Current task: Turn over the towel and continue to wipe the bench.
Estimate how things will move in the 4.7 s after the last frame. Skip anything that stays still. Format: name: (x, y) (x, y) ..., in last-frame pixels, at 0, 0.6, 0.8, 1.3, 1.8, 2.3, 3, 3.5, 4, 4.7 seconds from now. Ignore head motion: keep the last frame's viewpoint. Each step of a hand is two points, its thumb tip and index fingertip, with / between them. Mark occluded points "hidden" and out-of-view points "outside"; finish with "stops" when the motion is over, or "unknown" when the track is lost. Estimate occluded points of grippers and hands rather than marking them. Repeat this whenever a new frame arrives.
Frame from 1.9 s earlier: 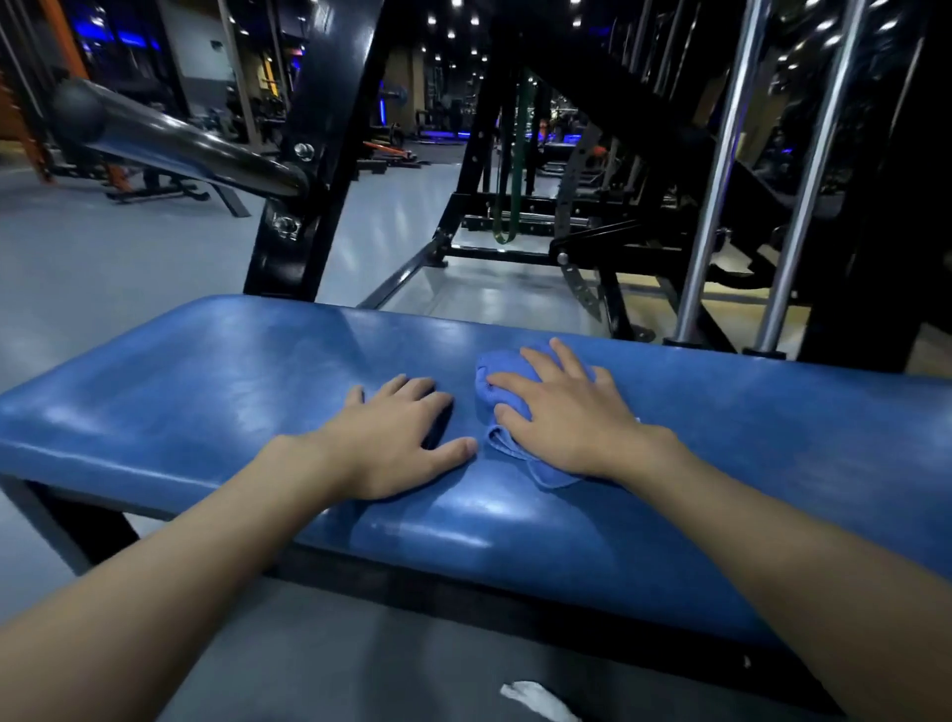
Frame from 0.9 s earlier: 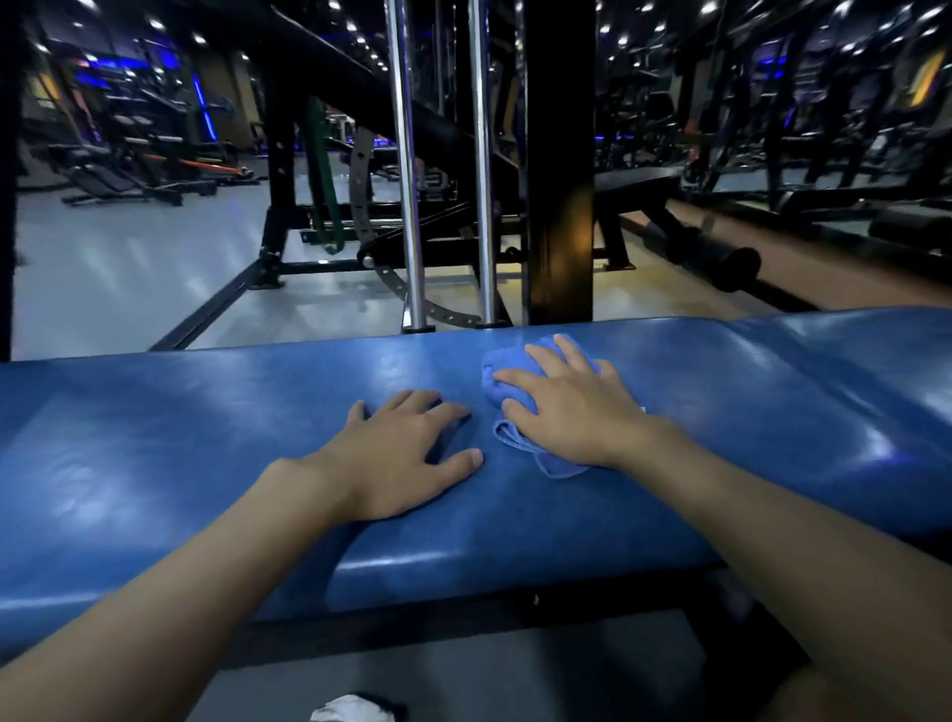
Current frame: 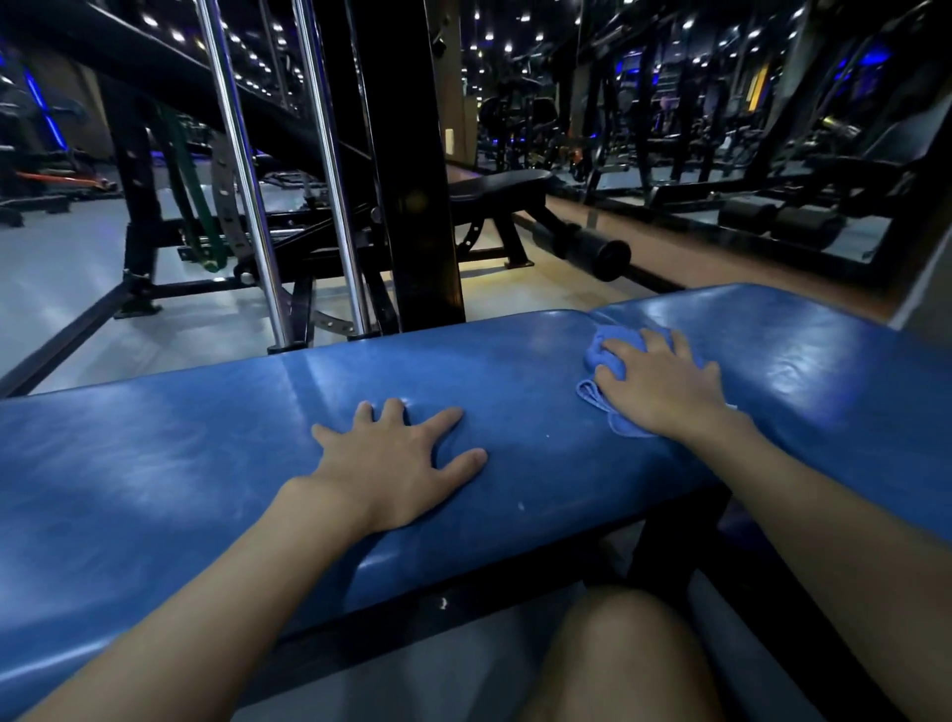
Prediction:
blue cleaning towel: (637, 378) (601, 407) (557, 426) (392, 457) (403, 454) (310, 479) (93, 534) outside outside outside
left hand: (482, 451)/(459, 408) (445, 459)/(434, 417) (406, 473)/(393, 427) (322, 446)/(338, 398) (437, 450)/(420, 392) (377, 463)/(357, 402) (141, 514)/(162, 429) outside outside outside
right hand: (608, 368)/(601, 349) (565, 406)/(575, 362) (531, 401)/(538, 362) (380, 437)/(403, 384) (463, 418)/(457, 405) (410, 431)/(397, 401) (245, 472)/(258, 445) (171, 513)/(180, 467) outside outside

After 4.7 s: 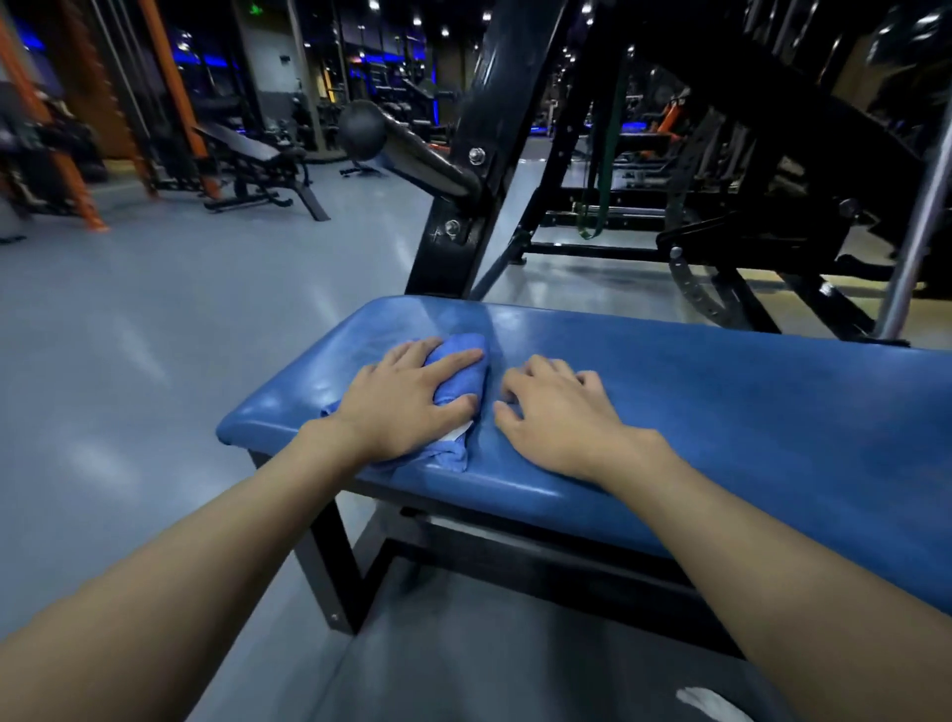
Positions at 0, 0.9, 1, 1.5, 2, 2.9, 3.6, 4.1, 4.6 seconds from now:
blue cleaning towel: (428, 403) (365, 420) (393, 428) (494, 442) (513, 455) (767, 502) outside outside outside
left hand: (467, 398)/(476, 346) (402, 409)/(413, 367) (439, 418)/(450, 372) (561, 443)/(561, 392) (424, 428)/(434, 399) (639, 469)/(620, 433) outside outside outside
right hand: (496, 399)/(504, 403) (545, 417)/(541, 388) (547, 415)/(542, 386) (646, 398)/(631, 397) (457, 432)/(468, 389) (718, 473)/(697, 437) outside outside outside

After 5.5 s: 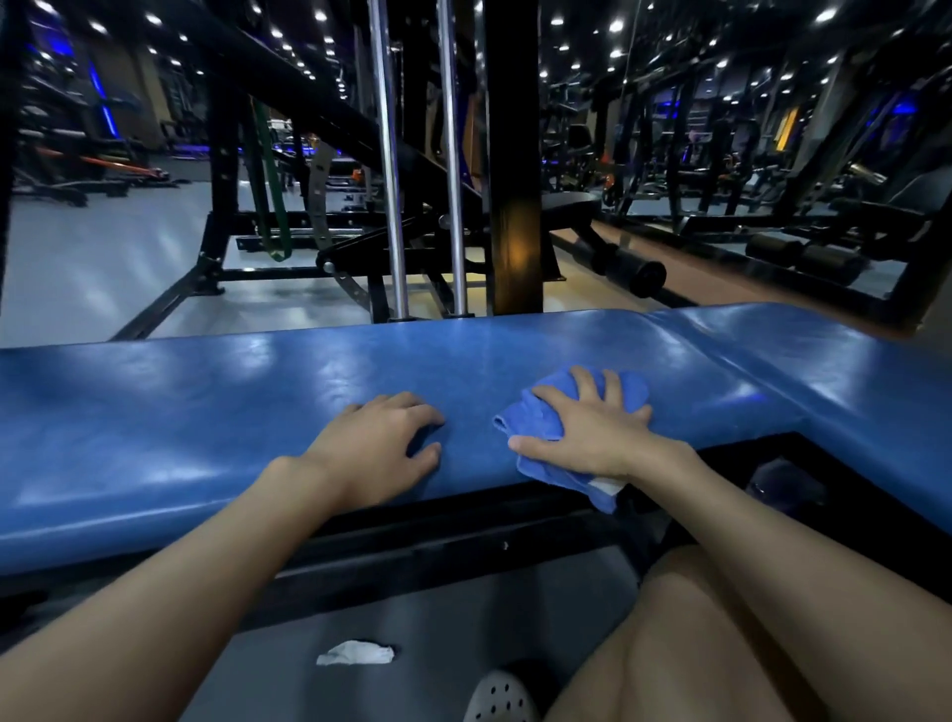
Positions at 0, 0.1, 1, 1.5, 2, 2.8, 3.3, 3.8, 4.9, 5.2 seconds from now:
blue cleaning towel: (576, 433) (542, 434) outside outside outside outside outside outside (40, 512) (93, 506)
left hand: (440, 445)/(441, 421) (392, 445)/(397, 422) outside outside outside outside outside outside outside outside
right hand: (517, 436)/(530, 392) (494, 440)/(492, 401) outside outside outside outside outside outside outside/(14, 501) (33, 553)/(73, 489)

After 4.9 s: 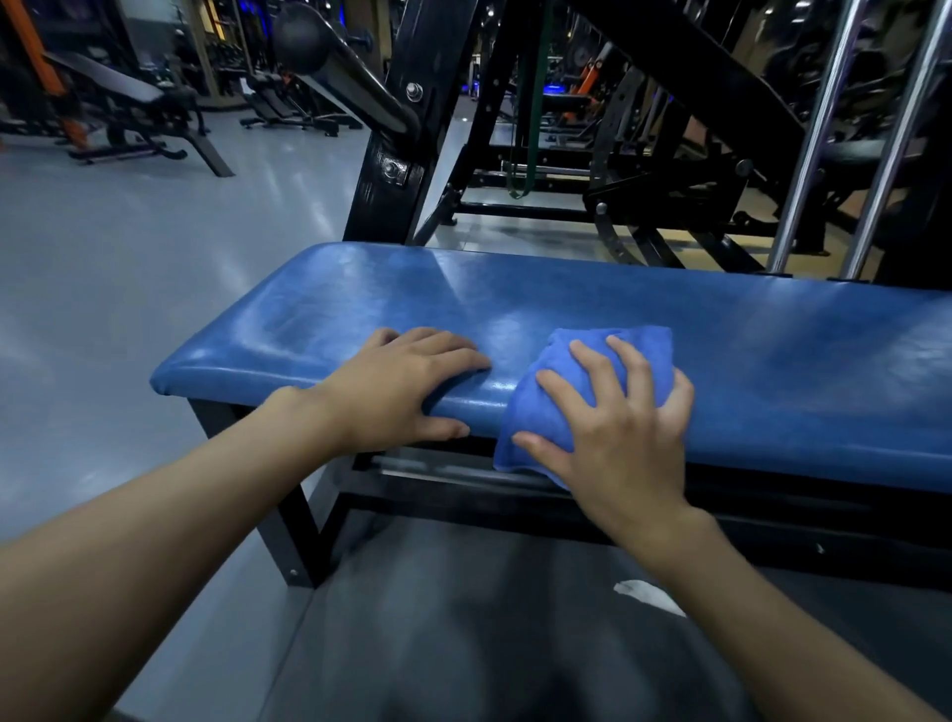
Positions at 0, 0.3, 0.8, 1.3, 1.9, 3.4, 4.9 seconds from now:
blue cleaning towel: (583, 399) (626, 406) (662, 409) (729, 410) (820, 421) outside outside
left hand: (466, 432)/(485, 364) (514, 432)/(531, 357) (536, 394)/(552, 371) (596, 393)/(598, 379) (659, 450)/(645, 387) (892, 487)/(856, 403) outside
right hand: (525, 430)/(554, 384) (576, 433)/(603, 385) (602, 416)/(636, 388) (692, 402)/(708, 390) (786, 415)/(794, 404) (951, 433)/outside outside

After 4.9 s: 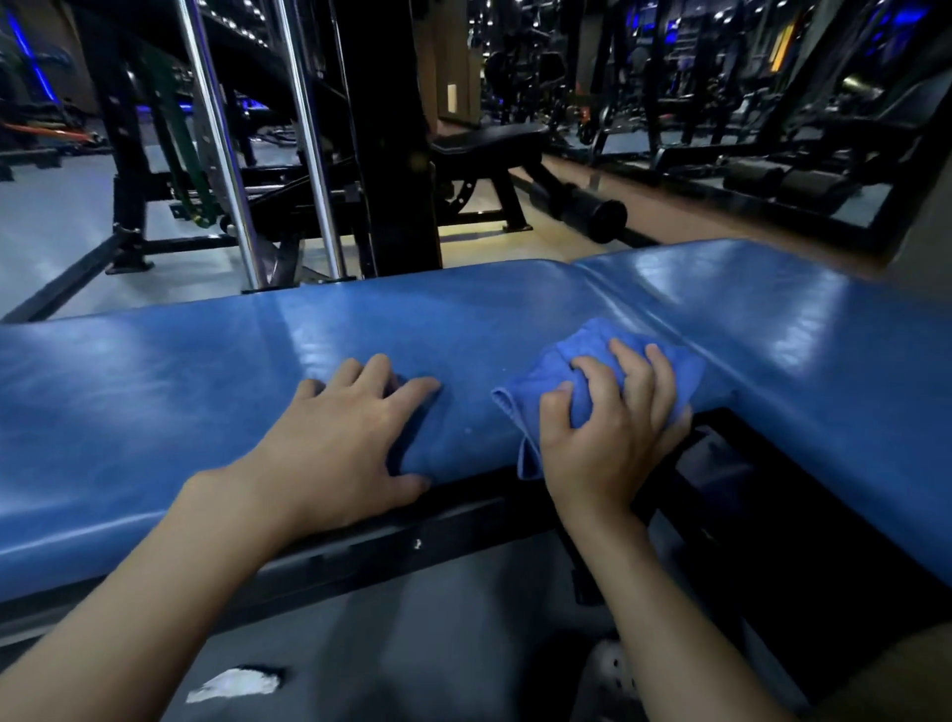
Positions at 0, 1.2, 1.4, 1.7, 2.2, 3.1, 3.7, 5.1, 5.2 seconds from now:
blue cleaning towel: (595, 392) (617, 337) (601, 319) (603, 318) (554, 280) (487, 279) (433, 289) (348, 308) (356, 310)
left hand: (442, 475)/(441, 370) (526, 321)/(524, 306) (523, 325)/(522, 305) (516, 305)/(504, 289) (496, 297)/(482, 273) (401, 299)/(389, 274) (331, 309)/(331, 284) (361, 250)/(374, 240) (378, 276)/(378, 264)
right hand: (568, 387)/(579, 370) (600, 325)/(645, 294) (587, 310)/(614, 289) (595, 313)/(616, 273) (549, 271)/(563, 243) (465, 263)/(474, 255) (410, 276)/(418, 268) (379, 267)/(391, 269) (391, 268)/(397, 279)

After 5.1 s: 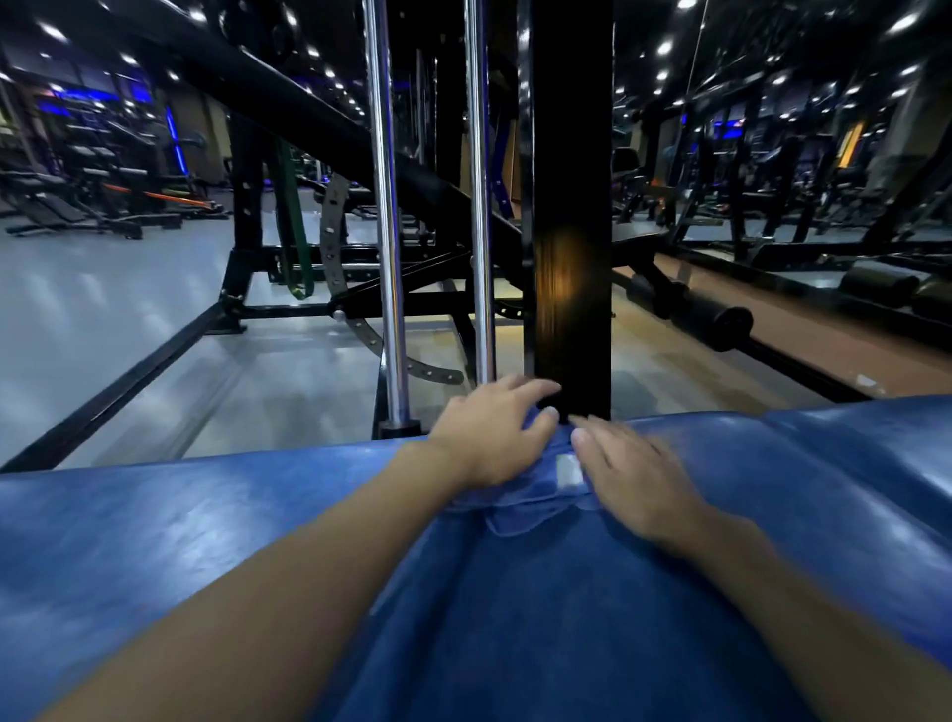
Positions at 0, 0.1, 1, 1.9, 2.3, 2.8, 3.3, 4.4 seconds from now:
blue cleaning towel: (524, 479) (522, 472) (452, 484) (313, 495) (336, 488) (288, 491) (203, 493) (59, 506)
left hand: (555, 413)/(554, 388) (561, 437)/(547, 411) (501, 464)/(473, 435) (351, 476)/(365, 434) (371, 469)/(376, 434) (337, 467)/(326, 440) (232, 476)/(246, 442) (74, 487)/(102, 457)
right hand: (574, 435)/(565, 420) (587, 436)/(569, 432) (566, 447)/(553, 427) (414, 480)/(409, 459) (414, 477)/(413, 447) (409, 482)/(410, 450) (299, 493)/(320, 458) (26, 495)/(109, 487)

